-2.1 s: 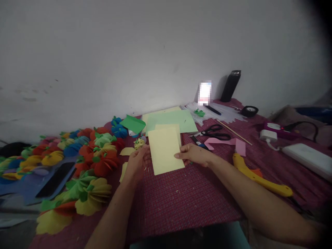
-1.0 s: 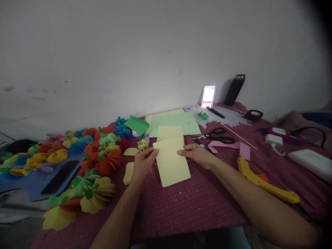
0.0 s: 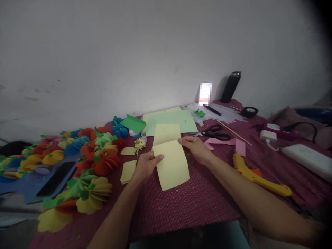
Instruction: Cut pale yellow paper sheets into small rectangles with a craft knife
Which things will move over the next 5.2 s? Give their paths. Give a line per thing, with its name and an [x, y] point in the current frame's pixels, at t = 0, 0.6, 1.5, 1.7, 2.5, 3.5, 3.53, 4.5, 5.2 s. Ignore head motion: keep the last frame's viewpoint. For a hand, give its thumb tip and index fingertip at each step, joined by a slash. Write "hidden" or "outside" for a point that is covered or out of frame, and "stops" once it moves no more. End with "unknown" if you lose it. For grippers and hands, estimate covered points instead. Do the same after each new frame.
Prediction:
pale yellow paper sheet: [172, 165] [162, 159] [162, 196] stops
blue and black craft knife: [201, 146] [201, 146] [201, 146] [201, 146] [211, 156] [213, 162] [213, 162] [213, 162] [217, 169]
left hand: [165, 156]/[166, 153] [157, 159]/[158, 158] [177, 197]/[180, 177] [175, 190]/[174, 170] [166, 220]/[171, 191] [156, 237]/[164, 203] [156, 237]/[164, 203] [155, 218]/[166, 205] [157, 213]/[165, 203]
right hand: [180, 140]/[179, 145] [172, 157]/[173, 161] [193, 226]/[177, 203] [197, 235]/[179, 202] [211, 173]/[206, 161] [182, 213]/[176, 208] [181, 212]/[176, 208] unknown

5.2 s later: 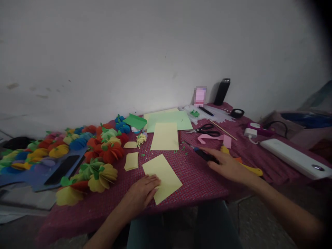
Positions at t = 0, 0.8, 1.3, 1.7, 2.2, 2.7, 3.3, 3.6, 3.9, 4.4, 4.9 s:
blue and black craft knife: [205, 155] [198, 202] [201, 197] [203, 193] [198, 189] [199, 189] [195, 184] [194, 182] [191, 179] [186, 175] [190, 174]
left hand: [157, 190]/[163, 184] [160, 187]/[169, 174] [179, 192]/[181, 173] [180, 192]/[180, 171] [180, 194]/[178, 169] [168, 174]/[168, 159] [169, 176]/[169, 161] unknown
right hand: [209, 162]/[201, 149] [208, 213]/[192, 197] [211, 209]/[195, 192] [215, 206]/[198, 191] [207, 198]/[192, 184] [209, 197]/[194, 183] [203, 191]/[190, 179] [201, 190]/[188, 177] [197, 185]/[186, 174] [192, 180]/[181, 170] [194, 180]/[183, 169]

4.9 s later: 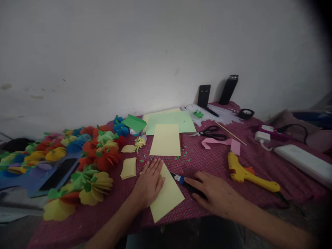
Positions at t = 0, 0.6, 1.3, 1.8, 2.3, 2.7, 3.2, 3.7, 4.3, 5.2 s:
blue and black craft knife: [193, 188] [188, 184] [188, 179] [186, 176] [182, 172] [180, 171] [204, 158] [201, 154] stops
right hand: [198, 194]/[185, 180] [193, 189]/[182, 177] [191, 184]/[181, 172] [188, 181]/[179, 169] [184, 177]/[176, 167] [183, 176]/[175, 165] [204, 161]/[201, 151] [172, 167]/[168, 162] [160, 172]/[157, 161] [160, 170]/[159, 166]

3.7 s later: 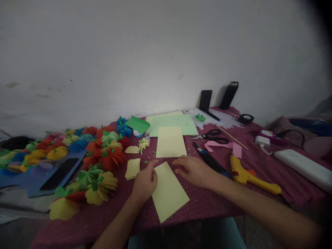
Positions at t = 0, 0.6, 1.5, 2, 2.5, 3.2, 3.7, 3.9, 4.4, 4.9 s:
pale yellow paper sheet: [168, 191] [167, 191] [167, 191] [164, 170] [152, 163] [163, 163] [162, 170] [162, 169] [157, 166] [158, 167]
left hand: [152, 172]/[157, 161] [148, 169]/[149, 154] [147, 165]/[146, 154] [155, 164]/[157, 168] [147, 160]/[149, 162] [155, 165]/[157, 163] [149, 164]/[151, 154] [154, 164]/[149, 153] [149, 161]/[143, 150] [149, 162]/[143, 151]
right hand: [178, 168]/[173, 163] [164, 173]/[162, 162] [165, 171]/[164, 167] [168, 155]/[165, 145] [178, 141]/[178, 145] [170, 155]/[169, 158] [175, 160]/[166, 161] [171, 160]/[166, 160] [168, 165]/[168, 171] [169, 169]/[169, 171]

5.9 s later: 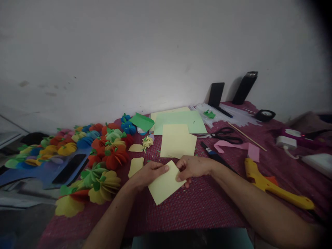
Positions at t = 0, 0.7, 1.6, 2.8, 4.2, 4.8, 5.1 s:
pale yellow paper sheet: [167, 183] [165, 196] [171, 160] [170, 181] [168, 156] stops
left hand: [169, 168]/[170, 178] [173, 170]/[173, 181] [164, 163]/[165, 164] [170, 166]/[170, 174] [162, 160]/[164, 162] [163, 161]/[164, 162] [165, 164]/[165, 160]
right hand: [179, 182]/[179, 184] [179, 189]/[179, 191] [183, 163]/[184, 165] [171, 164]/[173, 168] [177, 156]/[179, 161] stops

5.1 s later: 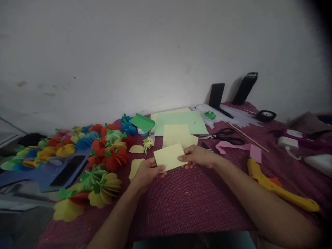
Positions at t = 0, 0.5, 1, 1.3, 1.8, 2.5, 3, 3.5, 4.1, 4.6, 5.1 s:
pale yellow paper sheet: [171, 158] [169, 177] [172, 181] [172, 181] [172, 181] [173, 181] [174, 181] [173, 182] [172, 183] [173, 184] [172, 186]
left hand: [167, 166]/[166, 161] [162, 187]/[149, 163] [189, 215]/[182, 189] [189, 222]/[180, 192] [183, 216]/[181, 191] [178, 189]/[185, 174] [176, 194]/[169, 168] [183, 212]/[179, 183] [186, 220]/[178, 181] [187, 213]/[178, 182] [178, 206]/[172, 175]
right hand: [179, 160]/[181, 163] [178, 179]/[181, 184] [182, 186]/[185, 190] [182, 185]/[187, 190] [183, 193]/[182, 196] [187, 195]/[179, 197] [190, 196]/[184, 200] [191, 198]/[184, 199] [176, 207]/[171, 173] [179, 199]/[175, 171] [183, 190]/[176, 170]

